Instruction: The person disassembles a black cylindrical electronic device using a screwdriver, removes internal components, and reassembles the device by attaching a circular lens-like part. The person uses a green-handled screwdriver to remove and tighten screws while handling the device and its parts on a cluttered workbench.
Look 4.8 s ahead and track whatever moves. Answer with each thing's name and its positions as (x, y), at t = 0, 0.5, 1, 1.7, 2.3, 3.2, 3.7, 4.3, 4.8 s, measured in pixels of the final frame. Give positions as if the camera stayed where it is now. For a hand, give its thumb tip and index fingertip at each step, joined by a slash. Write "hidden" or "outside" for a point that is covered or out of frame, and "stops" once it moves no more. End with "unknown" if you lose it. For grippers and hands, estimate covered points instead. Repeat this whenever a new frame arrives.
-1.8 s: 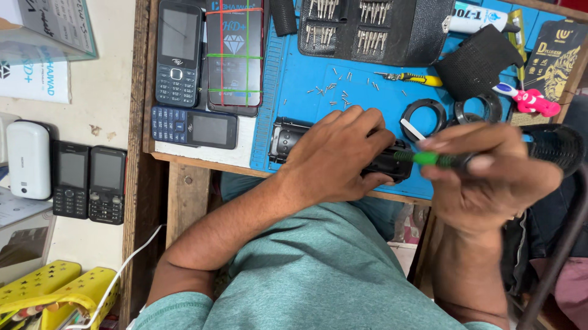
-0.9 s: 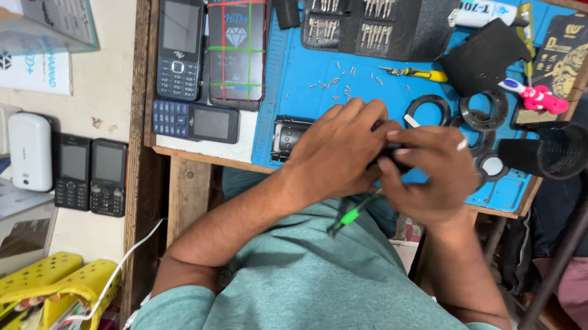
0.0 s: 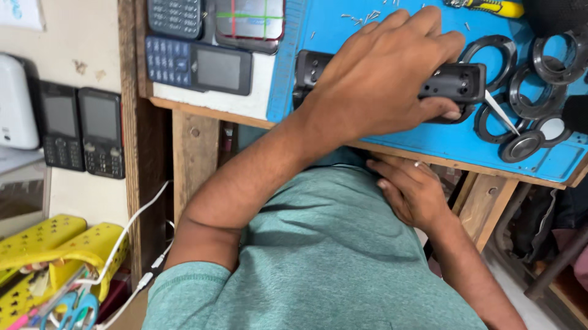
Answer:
black cylindrical device: (390, 82) (394, 86) (384, 94) (380, 85) (382, 84) (385, 92) (371, 115) (359, 126) (360, 122)
green-handled screwdriver: hidden hidden (411, 180) (574, 126) (547, 122) (566, 127) (586, 163) (481, 150) (476, 133)
left hand: (454, 113)/(447, 55) (457, 120)/(446, 69) (433, 135)/(445, 85) (418, 120)/(433, 84) (420, 121)/(436, 83) (439, 130)/(447, 96) (425, 156)/(433, 124) (416, 168)/(418, 130) (420, 163)/(415, 120)
right hand: (378, 181)/(372, 165) (356, 150)/(357, 130) (422, 188)/(421, 175) (493, 141)/(548, 125) (484, 132)/(527, 124) (502, 151)/outside (489, 169)/outside (497, 134)/(468, 117) (506, 112)/(469, 98)

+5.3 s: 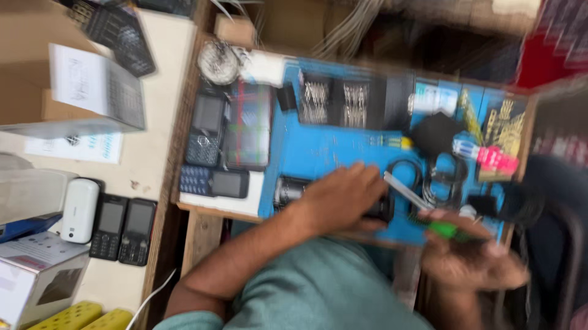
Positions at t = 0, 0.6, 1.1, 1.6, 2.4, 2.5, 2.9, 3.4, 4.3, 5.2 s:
black cylindrical device: (333, 200) (348, 187) (356, 189) (350, 186) (352, 186) (353, 186) (363, 195) (359, 194) (352, 187) (346, 187)
green-handled screwdriver: (444, 230) (431, 215) (405, 203) stops
round black-rimmed lens: (454, 235) (454, 235) (454, 235) (454, 233) (455, 250) (439, 244) (371, 214) (369, 211) (369, 214) (374, 214)
wide black plastic ring: (443, 190) (443, 190) (443, 190) (443, 190) (443, 190) (443, 190) (443, 190) (443, 190) (446, 201) (394, 209)
left hand: (379, 230)/(376, 192) (388, 222)/(388, 183) (387, 224)/(389, 182) (380, 225)/(385, 182) (382, 227)/(384, 184) (383, 227)/(384, 184) (382, 227)/(384, 183) (380, 227)/(383, 183) (374, 226)/(375, 181) (376, 227)/(376, 182)
right hand: (432, 234)/(472, 237) (412, 218)/(433, 195) (390, 213)/(400, 197) (454, 219)/(464, 214) (462, 246)/(476, 246) (452, 245)/(467, 248) (394, 227)/(406, 220) (381, 235)/(400, 209) (448, 217)/(454, 205) (408, 208)/(416, 192)

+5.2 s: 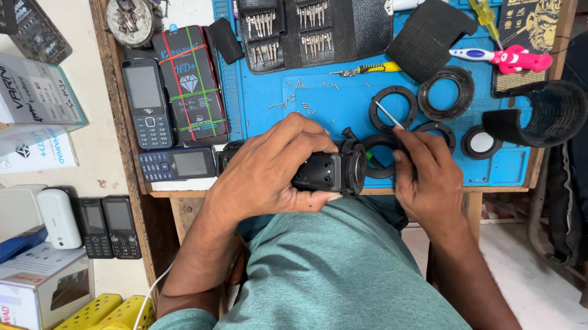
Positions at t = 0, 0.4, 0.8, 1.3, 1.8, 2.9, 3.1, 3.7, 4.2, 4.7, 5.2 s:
black cylindrical device: (292, 166) (297, 163) (303, 161) (299, 163) (296, 166) (294, 167) (292, 167) (284, 172) stops
thin black plastic ring: (393, 109) (393, 109) (393, 109) (393, 109) (393, 109) (394, 108) (409, 115) (385, 154) (372, 161) stops
wide black plastic ring: (381, 155) (377, 154) (395, 156) (450, 116) (450, 110) stops
silver tweezers: (395, 122) (410, 120) (410, 120) (410, 120) (404, 118) (398, 169) stops
right hand: (394, 153)/(398, 131) (364, 180)/(393, 131) (378, 180)/(410, 133) (426, 137)/(466, 101) (401, 126)/(412, 119) (382, 137)/(395, 88) (393, 149)/(413, 94) (375, 197)/(381, 133) (355, 202)/(364, 146) (361, 199)/(360, 155) (358, 197)/(361, 154)

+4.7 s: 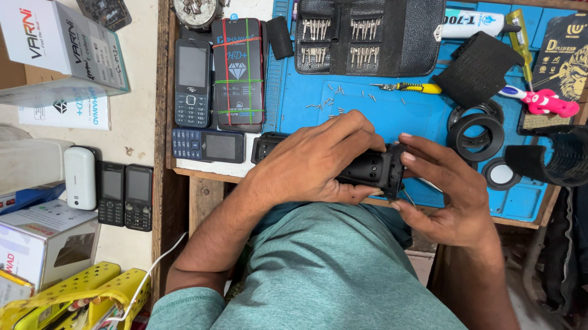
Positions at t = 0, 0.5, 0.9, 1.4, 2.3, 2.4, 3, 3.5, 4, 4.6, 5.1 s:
black cylindrical device: (325, 162) (326, 162) (330, 161) (333, 160) (341, 160) (343, 160) (351, 165) stops
thin black plastic ring: (395, 171) (394, 171) (395, 171) (397, 169) (399, 166) (401, 166) (408, 172) (407, 172) (400, 171) (406, 176) (405, 175)
left hand: (377, 198)/(377, 146) (377, 196)/(379, 146) (382, 195)/(379, 144) (385, 195)/(383, 143) (388, 190)/(386, 142) (388, 190)/(386, 143) (388, 196)/(390, 146) (387, 196)/(387, 148) (387, 195)/(388, 146) (380, 198)/(385, 146) (377, 197)/(382, 147)
right hand: (393, 201)/(404, 156) (391, 198)/(404, 156) (389, 198)/(404, 151) (393, 195)/(406, 147) (396, 202)/(407, 151) (398, 202)/(409, 152) (404, 200)/(418, 149) (403, 199)/(416, 149) (396, 202)/(410, 149) (401, 204)/(419, 150) (400, 206)/(421, 151)

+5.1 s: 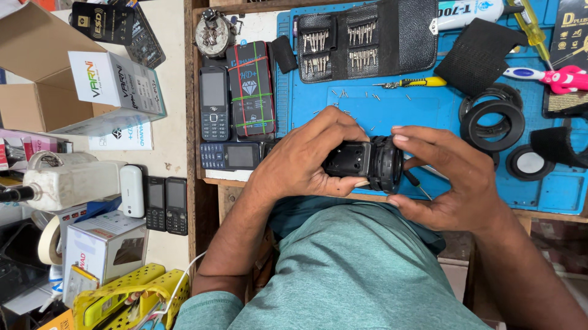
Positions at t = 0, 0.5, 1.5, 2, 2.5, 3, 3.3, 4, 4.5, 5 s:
black cylindrical device: (331, 159) (333, 160) (334, 159) (315, 166) (311, 164) (322, 163) (315, 161) (303, 159) (302, 160) (302, 154)
thin black plastic ring: (391, 165) (388, 168) (386, 166) (376, 170) (371, 170) (373, 171) (375, 163) (367, 154) (365, 154) (357, 151)
left hand: (364, 187)/(362, 138) (364, 190)/(362, 141) (376, 219)/(368, 133) (383, 210)/(359, 140) (380, 208)/(367, 137) (375, 207)/(372, 146) (376, 198)/(376, 139) (379, 187)/(372, 127) (373, 195)/(372, 123) (343, 171)/(367, 115)
right hand: (386, 195)/(396, 139) (381, 203)/(387, 149) (385, 209)/(386, 149) (379, 199)/(385, 144) (373, 203)/(380, 148) (370, 207)/(383, 137) (374, 193)/(381, 130) (375, 184)/(378, 122) (368, 188)/(380, 115) (347, 184)/(346, 116)

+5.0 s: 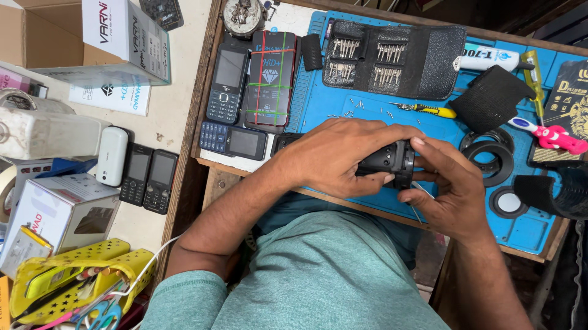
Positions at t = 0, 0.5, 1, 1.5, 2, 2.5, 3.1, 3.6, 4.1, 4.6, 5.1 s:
black cylindrical device: (343, 157) (344, 155) (345, 156) (344, 157) (342, 166) (342, 177) (343, 146) (336, 147) (340, 143) (340, 146) (337, 147)
thin black plastic ring: (405, 165) (410, 161) (409, 163) (408, 166) (408, 180) (409, 195) (412, 151) (420, 143) (514, 142) (503, 143) (490, 150)
left hand: (382, 181)/(420, 133) (389, 178)/(419, 125) (387, 198)/(416, 127) (387, 201)/(412, 132) (384, 214)/(409, 144) (385, 212)/(400, 173) (392, 184)/(406, 110) (383, 184)/(397, 113) (381, 183)/(397, 113) (379, 187)/(397, 115) (376, 188)/(393, 118)
right hand: (392, 195)/(407, 129) (400, 192)/(414, 138) (400, 198)/(420, 134) (398, 199)/(420, 137) (399, 212)/(424, 147) (401, 221)/(421, 167) (401, 184)/(422, 121) (416, 178)/(432, 119) (587, 162)/(485, 119) (572, 158)/(474, 126) (532, 174)/(486, 124)

